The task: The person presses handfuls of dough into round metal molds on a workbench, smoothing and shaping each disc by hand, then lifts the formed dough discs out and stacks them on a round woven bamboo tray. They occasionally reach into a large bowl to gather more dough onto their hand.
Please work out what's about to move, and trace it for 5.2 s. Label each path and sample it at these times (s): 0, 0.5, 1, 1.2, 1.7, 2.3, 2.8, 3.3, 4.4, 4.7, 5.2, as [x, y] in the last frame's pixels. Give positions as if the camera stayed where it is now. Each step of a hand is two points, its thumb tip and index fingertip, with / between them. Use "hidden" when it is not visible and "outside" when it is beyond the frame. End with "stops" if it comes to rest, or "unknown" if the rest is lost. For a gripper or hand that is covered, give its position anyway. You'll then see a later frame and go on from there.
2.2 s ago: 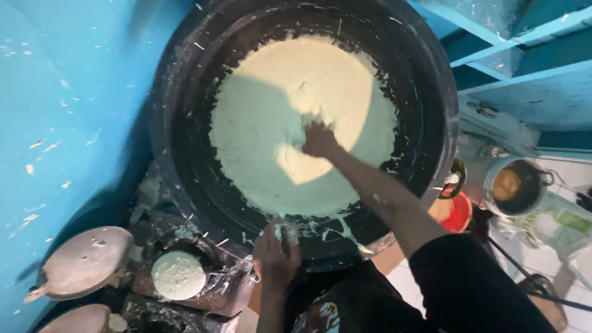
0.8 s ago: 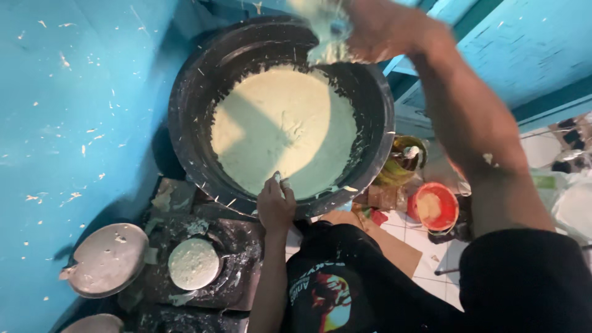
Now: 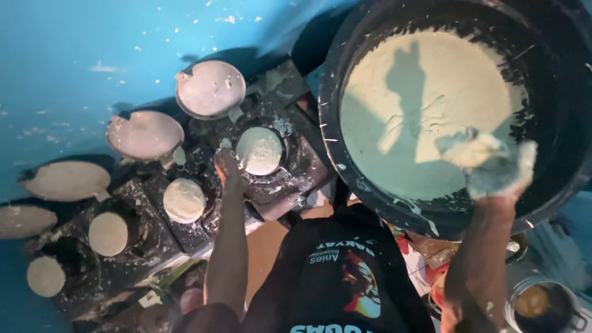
lump of sticky dough: [481, 155] [482, 197] [496, 206] [475, 212] [452, 202] [349, 168] [268, 141] [270, 152] [297, 115] [283, 164] [203, 179]
thin round dough disc: [259, 151] [259, 151] [260, 151] [262, 151] [268, 161] [185, 199] [187, 197] [187, 197] [185, 199] [178, 192] [101, 221]
left hand: [235, 147]/[229, 142] [228, 162]/[230, 155] [243, 155]/[219, 142] [247, 154]/[224, 139] [254, 175]/[236, 158] [183, 211]/[156, 206] [219, 196]/[185, 180] [223, 204]/[189, 186] [216, 208]/[185, 192] [182, 202]/[160, 193] [113, 230]/[88, 217]
right hand: [542, 150]/[493, 144] [519, 193]/[483, 184] [529, 208]/[501, 200] [510, 209]/[482, 190] [477, 193]/[463, 172] [363, 166]/[341, 143] [264, 166]/[261, 155] [264, 181]/[262, 169] [296, 112]/[292, 106] [278, 147]/[266, 150] [201, 192]/[203, 181]

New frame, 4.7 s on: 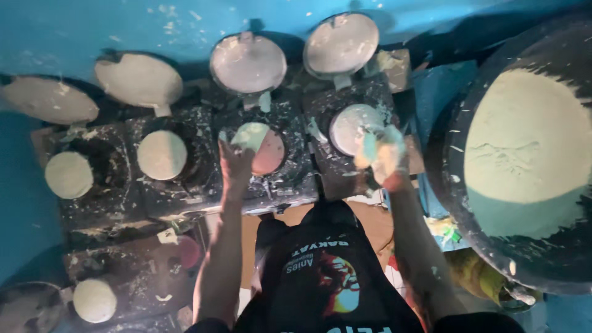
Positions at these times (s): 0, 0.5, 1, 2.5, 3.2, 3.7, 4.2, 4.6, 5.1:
lump of sticky dough: [379, 153] [272, 134] [287, 134] [296, 130] [308, 153] [235, 131] [179, 142] [183, 144] [197, 126]
thin round dough disc: [249, 139] [159, 139] [160, 152] [160, 152] [152, 149] [15, 252] [73, 306] [70, 302] [70, 302]
left hand: [248, 150]/[225, 132] [163, 152]/[145, 128] [171, 178]/[163, 150] [195, 153]/[157, 137] [180, 155]/[147, 141] [40, 265]/outside [123, 302]/[91, 301] [130, 306]/[99, 301] [109, 311]/[75, 309]
right hand: [383, 134]/[366, 131] [265, 147]/[268, 136] [274, 141]/[282, 130] [288, 129]/[288, 119] [317, 128]/[296, 133] [224, 116]/[217, 124] [173, 167]/[173, 147] [179, 163]/[177, 144] [186, 145]/[186, 128]

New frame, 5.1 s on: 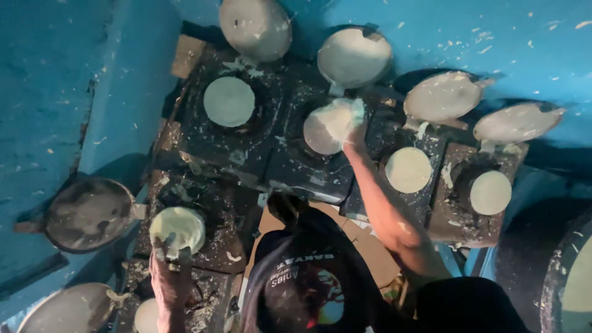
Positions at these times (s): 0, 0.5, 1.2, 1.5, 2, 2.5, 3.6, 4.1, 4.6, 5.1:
lump of sticky dough: [340, 118] [374, 108] [385, 142] [365, 123] [241, 101] [240, 91] [247, 61] [284, 59] [223, 164] [173, 239]
thin round dough disc: [228, 102] [228, 102] [227, 100] [224, 93] [141, 199] [180, 230] [177, 230] [176, 230] [96, 286] [157, 311]
left hand: [188, 253]/[156, 236] [226, 153]/[219, 135] [240, 131]/[237, 100] [215, 104]/[208, 94] [152, 223]/[124, 208] [195, 250]/[172, 234] [208, 257]/[181, 236] [201, 254]/[172, 235] [116, 317]/[60, 323] [179, 331]/[143, 327]
right hand: [320, 129]/[326, 114] [367, 116]/[372, 103] [389, 133]/[373, 132] [367, 112]/[352, 111] [244, 101]/[240, 98] [240, 108]/[244, 95] [243, 69]/[245, 53] [269, 66]/[278, 58] [209, 153]/[197, 157] [174, 256]/[156, 249]

